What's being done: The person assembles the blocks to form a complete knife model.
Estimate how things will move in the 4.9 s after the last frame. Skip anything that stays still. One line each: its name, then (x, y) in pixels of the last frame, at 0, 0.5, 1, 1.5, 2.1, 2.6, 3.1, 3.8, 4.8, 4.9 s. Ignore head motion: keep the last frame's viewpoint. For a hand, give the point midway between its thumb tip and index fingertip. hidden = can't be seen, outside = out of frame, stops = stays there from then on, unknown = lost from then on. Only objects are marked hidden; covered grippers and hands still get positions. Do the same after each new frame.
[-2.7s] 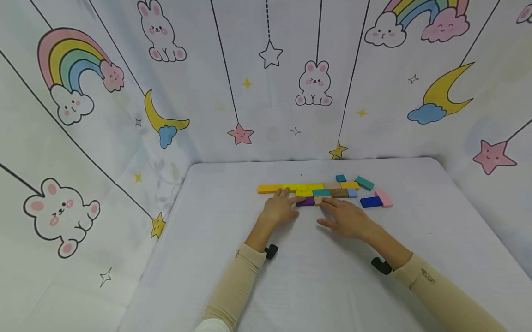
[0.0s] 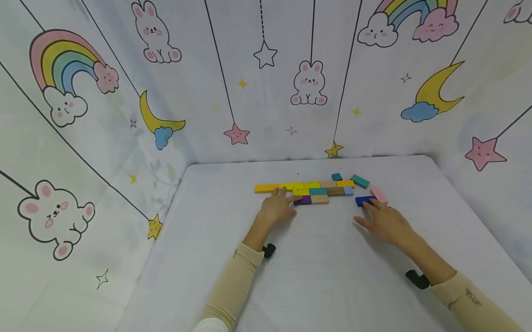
dark blue rectangular block: (365, 200) (360, 204) (355, 204) (347, 204) (343, 202) (338, 200) stops
right hand: (362, 213) (357, 217) (352, 218) (345, 217) (340, 215) (336, 213) (333, 211) (335, 209) (368, 201) (369, 200)

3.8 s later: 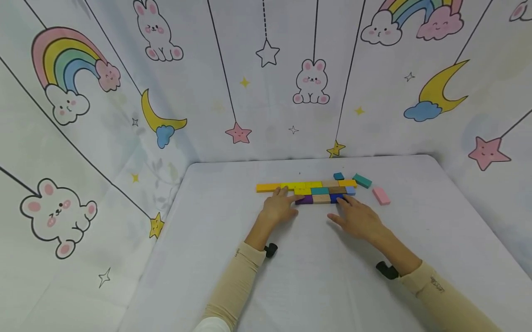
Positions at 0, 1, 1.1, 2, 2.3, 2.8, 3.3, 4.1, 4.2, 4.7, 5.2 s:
pink rectangular block: (382, 196) (380, 193) (380, 193) (377, 197) (372, 201) (363, 209) (356, 213) (340, 214) (337, 214) (327, 213) (320, 211)
right hand: (337, 209) (370, 200) (371, 200) (370, 207) (367, 211) (361, 220) (355, 225) (339, 226) (337, 226) (328, 225) (322, 224)

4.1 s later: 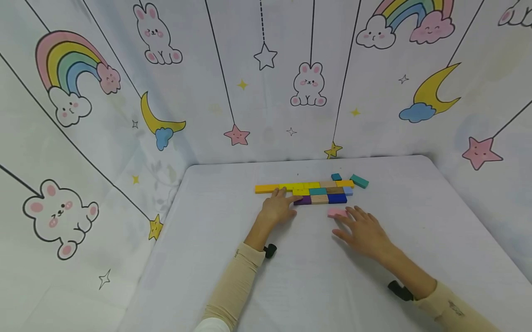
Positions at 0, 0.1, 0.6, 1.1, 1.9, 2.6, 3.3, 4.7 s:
pink rectangular block: (338, 213) (335, 213) (325, 212) (319, 211) (311, 210) (305, 207) stops
right hand: (337, 225) (335, 225) (327, 225) (321, 223) (312, 221) (307, 219) stops

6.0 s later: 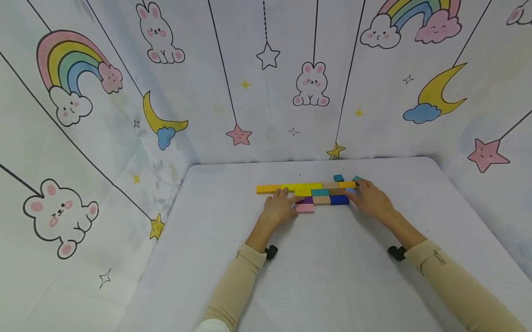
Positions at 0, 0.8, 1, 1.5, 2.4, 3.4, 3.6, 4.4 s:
teal rectangular block: (361, 181) (365, 183) (367, 185) (368, 189) (368, 197) (360, 207) (358, 208) (350, 210)
right hand: (355, 187) (358, 189) (359, 191) (360, 199) (359, 209) (354, 220) (353, 221) (345, 225)

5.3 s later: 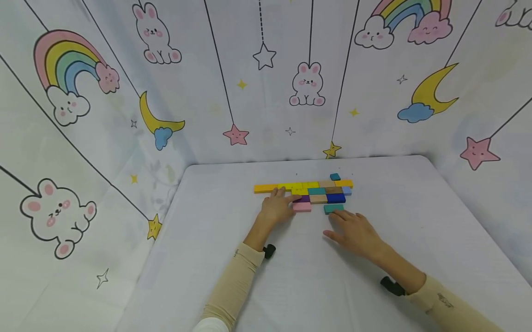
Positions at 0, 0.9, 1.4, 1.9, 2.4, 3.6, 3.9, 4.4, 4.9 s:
teal rectangular block: (334, 208) (323, 208) stops
right hand: (330, 226) (318, 227) (316, 225) (315, 224) (316, 222) (327, 185) (329, 183) stops

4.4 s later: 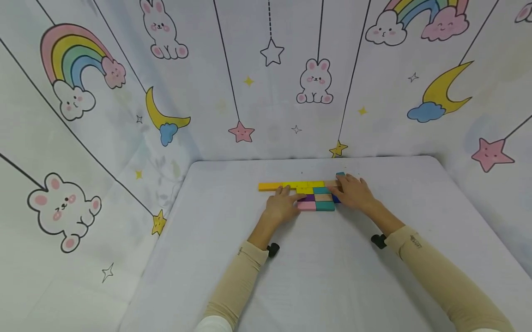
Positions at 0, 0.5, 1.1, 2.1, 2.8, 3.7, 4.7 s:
small teal-blue square block: (341, 175) (345, 172) (351, 172) (363, 172) (369, 180) (366, 194) (360, 203)
right hand: (336, 182) (339, 181) (346, 178) (358, 179) (362, 188) (358, 202) (354, 213)

